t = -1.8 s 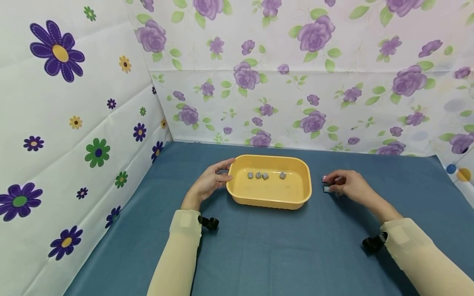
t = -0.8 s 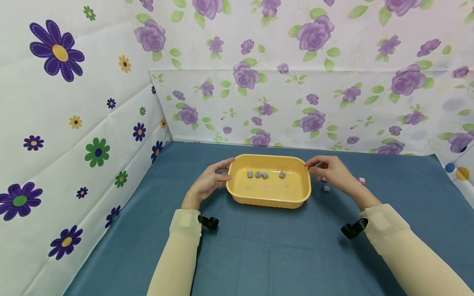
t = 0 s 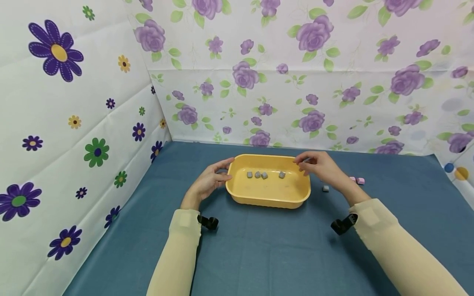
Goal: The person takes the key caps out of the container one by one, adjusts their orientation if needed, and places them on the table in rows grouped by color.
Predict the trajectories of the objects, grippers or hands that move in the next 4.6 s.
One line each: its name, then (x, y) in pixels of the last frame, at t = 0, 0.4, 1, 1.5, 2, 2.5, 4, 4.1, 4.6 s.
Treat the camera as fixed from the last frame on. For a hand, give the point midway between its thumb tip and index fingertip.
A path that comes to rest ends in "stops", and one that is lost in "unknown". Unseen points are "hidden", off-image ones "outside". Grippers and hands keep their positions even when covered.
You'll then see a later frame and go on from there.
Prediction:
gray key cap: (281, 174) (281, 174) (281, 174) (281, 176) (273, 177) stops
right hand: (292, 163) (283, 163) (276, 166) (274, 168) (267, 170) (266, 172) (263, 176) stops

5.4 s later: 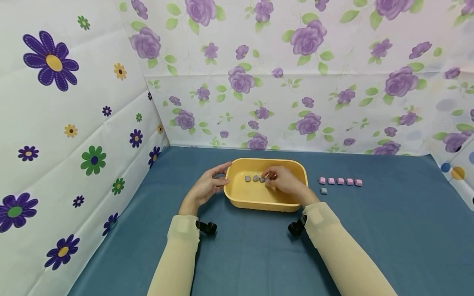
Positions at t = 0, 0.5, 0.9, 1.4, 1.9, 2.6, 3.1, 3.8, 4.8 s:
gray key cap: (267, 181) (268, 180) (268, 174) (273, 166) (289, 162) (312, 160) (325, 165) (336, 176) (333, 191)
right hand: (261, 180) (262, 176) (262, 172) (267, 164) (282, 161) (305, 157) (317, 162) (326, 173) (325, 188)

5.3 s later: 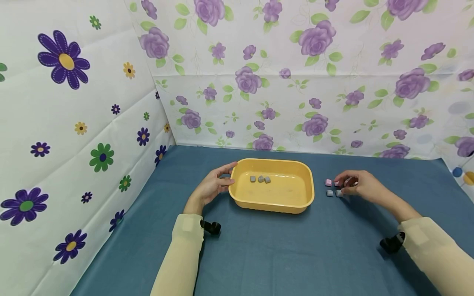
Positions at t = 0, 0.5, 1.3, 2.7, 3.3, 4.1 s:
right hand: (332, 185) (324, 168) (295, 162) (276, 166) (272, 167) (266, 170)

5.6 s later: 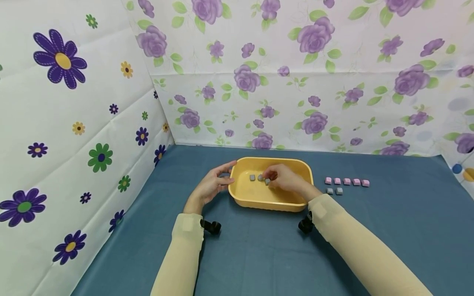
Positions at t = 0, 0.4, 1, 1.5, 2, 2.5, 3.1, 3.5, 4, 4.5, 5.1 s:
gray key cap: (267, 182) (267, 182) (269, 177) (278, 170) (290, 168) (302, 164) (311, 164) (323, 165) (342, 169) (350, 181) (349, 189)
right hand: (262, 181) (261, 179) (263, 174) (270, 168) (282, 164) (293, 161) (304, 160) (314, 161) (332, 166) (341, 176) (341, 185)

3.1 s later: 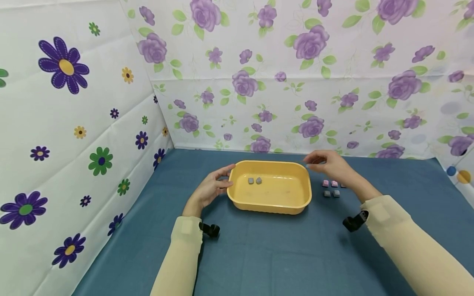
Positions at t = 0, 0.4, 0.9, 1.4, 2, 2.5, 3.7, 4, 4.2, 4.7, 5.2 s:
gray key cap: (308, 166) (320, 167) (339, 172) (347, 183) (346, 191) stops
right hand: (301, 163) (311, 164) (329, 168) (338, 178) (338, 187) (337, 190) (321, 163) (320, 163) (320, 162) (310, 160) (294, 160)

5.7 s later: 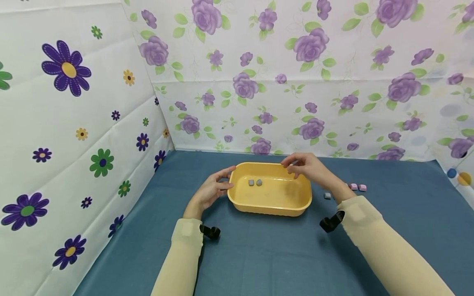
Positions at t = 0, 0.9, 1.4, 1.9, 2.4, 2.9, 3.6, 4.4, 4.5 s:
right hand: (280, 166) (261, 172) (257, 175) (256, 178) stops

